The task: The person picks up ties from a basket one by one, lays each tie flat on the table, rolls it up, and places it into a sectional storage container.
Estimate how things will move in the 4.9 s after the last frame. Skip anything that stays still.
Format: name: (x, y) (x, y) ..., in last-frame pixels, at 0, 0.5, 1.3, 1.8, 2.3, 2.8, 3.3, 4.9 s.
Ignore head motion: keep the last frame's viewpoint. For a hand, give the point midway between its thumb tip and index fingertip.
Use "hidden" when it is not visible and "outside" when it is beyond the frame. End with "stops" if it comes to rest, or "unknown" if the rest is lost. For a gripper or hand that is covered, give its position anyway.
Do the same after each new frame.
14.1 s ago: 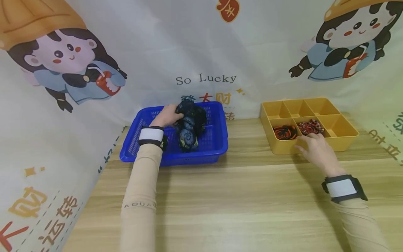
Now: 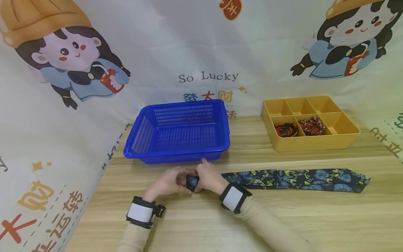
navy floral tie: (278, 179) (280, 179) (282, 180) (284, 179) (284, 179) stops
left hand: (189, 177) (191, 177) (197, 176) (202, 178) (203, 181) (205, 181) (211, 178) (215, 180)
right hand: (192, 181) (193, 180) (197, 177) (202, 179) (204, 177) (212, 177) (214, 179) (232, 177)

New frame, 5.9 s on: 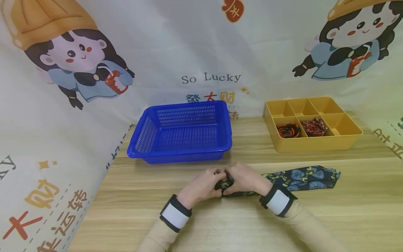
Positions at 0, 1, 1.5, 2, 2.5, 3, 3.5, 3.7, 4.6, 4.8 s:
navy floral tie: (279, 180) (262, 181) (263, 181) (260, 181) (268, 179) (234, 185) (235, 186) stops
left hand: (218, 182) (212, 182) (212, 181) (219, 179) (217, 184) (224, 183) (227, 185) stops

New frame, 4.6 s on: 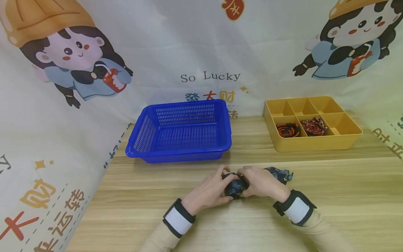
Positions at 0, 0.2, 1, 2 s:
navy floral tie: (236, 185) (237, 185) (244, 182) hidden
right hand: (232, 183) (233, 184) (256, 171) unknown

